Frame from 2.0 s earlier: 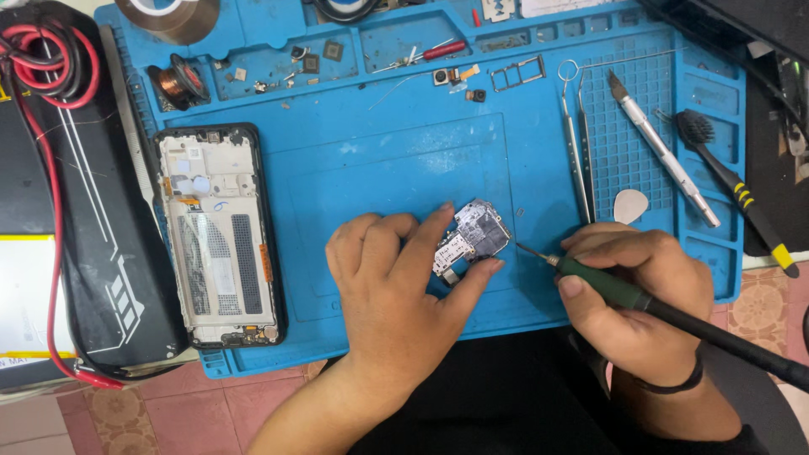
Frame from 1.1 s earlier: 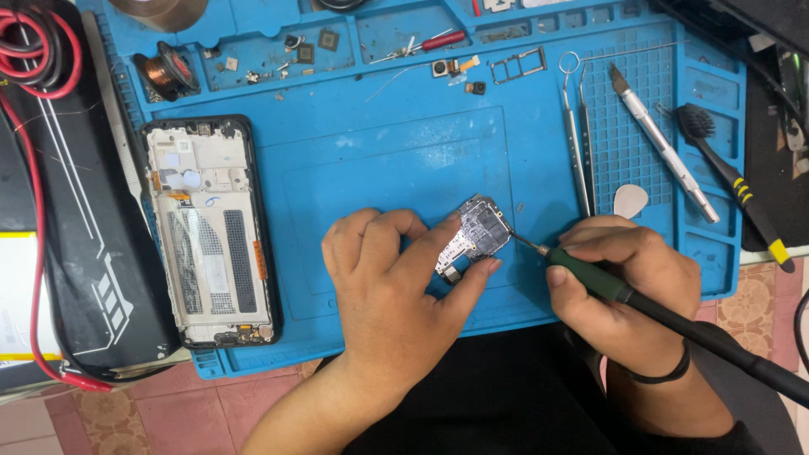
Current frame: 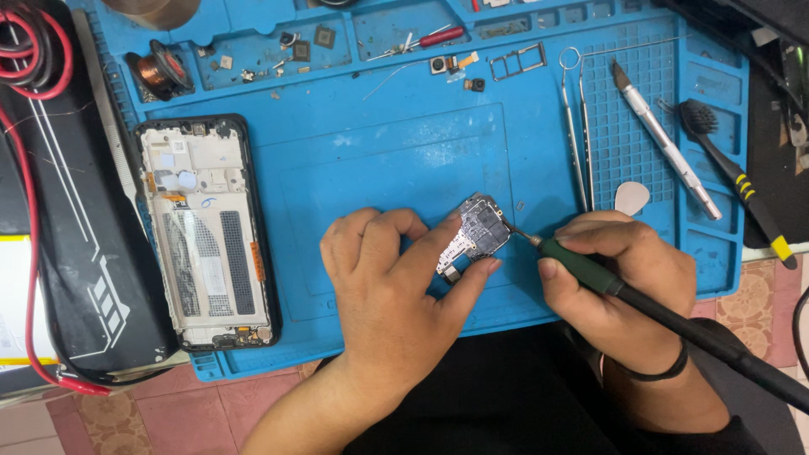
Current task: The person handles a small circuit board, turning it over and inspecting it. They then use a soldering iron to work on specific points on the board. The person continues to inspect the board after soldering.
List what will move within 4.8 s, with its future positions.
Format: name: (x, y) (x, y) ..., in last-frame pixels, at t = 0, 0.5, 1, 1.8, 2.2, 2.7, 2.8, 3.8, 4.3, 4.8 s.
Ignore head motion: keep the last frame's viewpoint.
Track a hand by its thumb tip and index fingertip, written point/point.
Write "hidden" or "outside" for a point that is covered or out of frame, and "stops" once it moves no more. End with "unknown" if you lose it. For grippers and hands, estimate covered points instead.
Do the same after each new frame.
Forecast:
small phone circuit board: (473, 235) (473, 233) (474, 234) (475, 234) (476, 234) (479, 242) (478, 244) stops
left hand: (494, 266)/(455, 221) (494, 263)/(455, 219) (493, 266)/(455, 220) (493, 266)/(455, 221) (480, 272)/(454, 226) (478, 301)/(458, 217) (488, 290)/(454, 203) (496, 295)/(445, 190) (499, 296)/(448, 192) (489, 290)/(451, 190)
right hand: (537, 256)/(573, 241) (564, 264)/(598, 251) (553, 261)/(588, 248) (553, 265)/(585, 250) (559, 262)/(595, 251) (566, 261)/(600, 248) (562, 261)/(597, 248) (539, 257)/(578, 247) stops

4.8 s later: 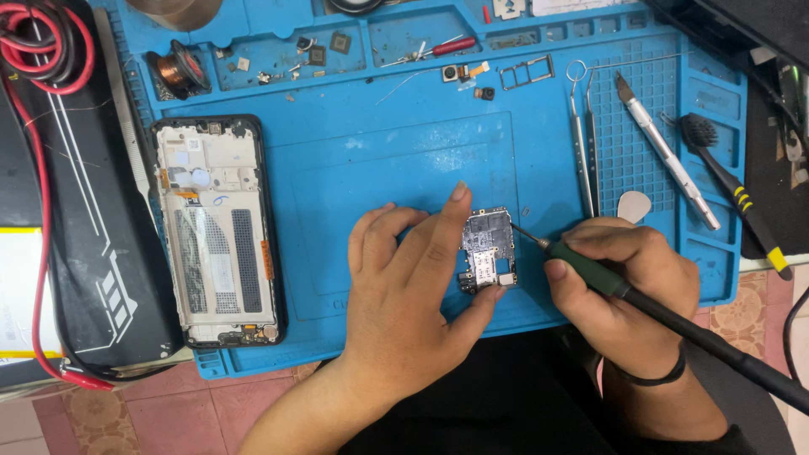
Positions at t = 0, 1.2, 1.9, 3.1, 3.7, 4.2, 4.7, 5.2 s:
right hand: (546, 259)/(583, 248) (550, 267)/(583, 256) (550, 267)/(585, 257) (573, 271)/(605, 257) (565, 282)/(584, 264) (561, 283)/(578, 263) (561, 286)/(585, 261) (555, 288)/(580, 265)

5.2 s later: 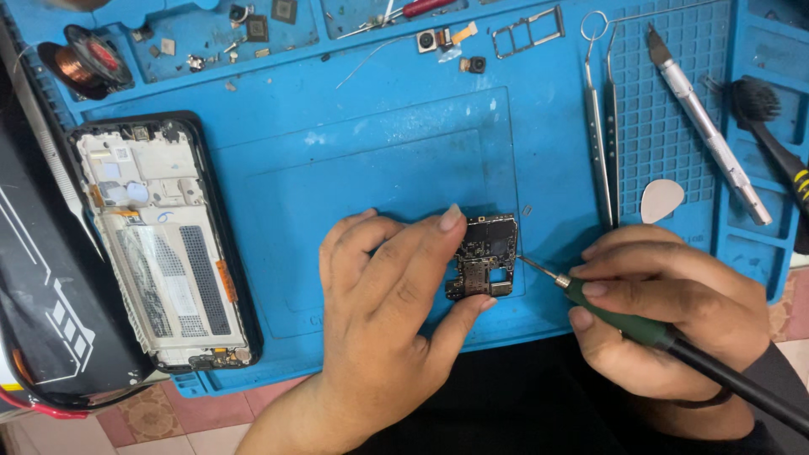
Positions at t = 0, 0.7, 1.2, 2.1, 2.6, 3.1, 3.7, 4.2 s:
soldering iron with green grip: (659, 336) (654, 335) (653, 338) (663, 344) (664, 347) (663, 350) (664, 351) (679, 333)
left hand: (490, 299)/(455, 213) (489, 298)/(457, 209) (489, 301)/(457, 213) (496, 303)/(463, 217) (496, 306)/(465, 218) (495, 306)/(464, 218) (497, 307)/(465, 218) (502, 317)/(450, 213)
right hand: (566, 305)/(600, 283) (562, 303)/(590, 283) (564, 308)/(592, 289) (573, 317)/(601, 298) (570, 318)/(600, 300) (570, 320)/(594, 302) (570, 322)/(599, 304) (603, 309)/(645, 281)

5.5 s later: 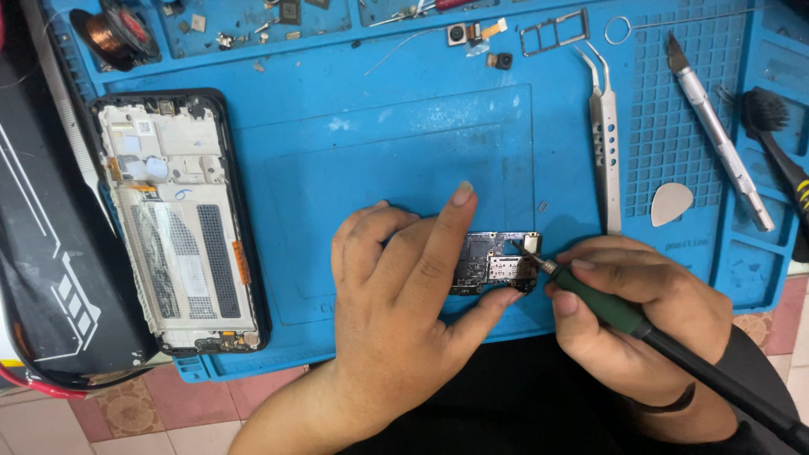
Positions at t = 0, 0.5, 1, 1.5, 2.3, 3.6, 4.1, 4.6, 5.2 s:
small phone circuit board: (496, 262) (495, 262) (495, 262) (495, 262) (496, 263) (499, 264) (500, 266) (499, 236) (500, 236)
soldering iron with green grip: (643, 331) (640, 331) (640, 333) (642, 335) (642, 335) (673, 334) (683, 314) (678, 318) (648, 338)
left hand: (516, 294)/(467, 193) (516, 295)/(469, 197) (516, 294)/(470, 198) (517, 295)/(471, 196) (516, 298)/(472, 197) (489, 282)/(470, 199) (482, 299)/(471, 208) (492, 300)/(465, 200) (474, 283)/(465, 201)
right hand: (552, 281)/(592, 270) (547, 281)/(586, 270) (547, 290)/(585, 272) (548, 293)/(584, 274) (549, 292)/(588, 276) (577, 317)/(591, 302) (613, 291)/(640, 267) (615, 291)/(649, 271) (562, 311)/(595, 290)

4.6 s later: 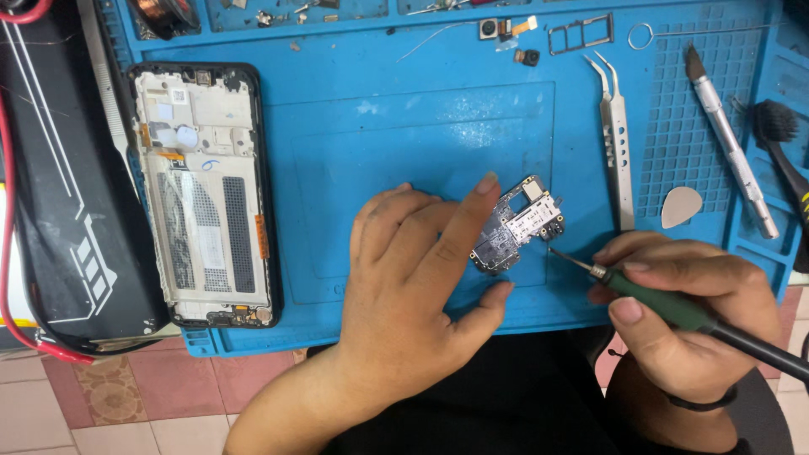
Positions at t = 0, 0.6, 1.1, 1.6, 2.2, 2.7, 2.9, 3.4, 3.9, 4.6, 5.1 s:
small phone circuit board: (516, 224) (518, 223) (512, 222) (513, 222) (516, 223) (519, 224) (519, 224) (522, 223) (532, 224) (549, 225) (571, 224)
soldering iron with green grip: (680, 312) (653, 328) (642, 330) (645, 331) (649, 335) (654, 336) (656, 328) (652, 334) (650, 330) outside hidden
left hand: (504, 289)/(488, 185) (488, 271)/(489, 185) (475, 264)/(489, 181) (475, 266)/(490, 186) (479, 269)/(494, 192) stops
right hand: (620, 286)/(653, 267) (569, 304)/(602, 283) (552, 317)/(564, 315) (555, 313)/(569, 307) (557, 311)/(568, 301) (560, 310)/(576, 299) (566, 307)/(589, 288) (556, 310)/(576, 296) (556, 306)/(580, 290) outside outside

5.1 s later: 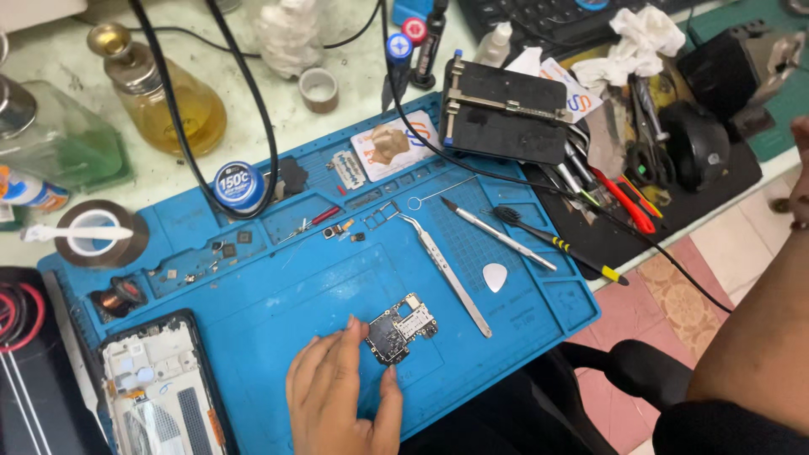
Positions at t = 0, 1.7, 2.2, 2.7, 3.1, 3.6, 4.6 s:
small phone circuit board: (399, 327) (398, 327) (393, 312) (390, 316) (398, 318) (354, 264) (326, 294)
left hand: (388, 374)/(350, 317) (395, 366)/(361, 317) (391, 351)/(354, 306) (387, 354)/(349, 306) (388, 360)/(348, 312) (360, 346)/(326, 283) (272, 388)/(220, 298)

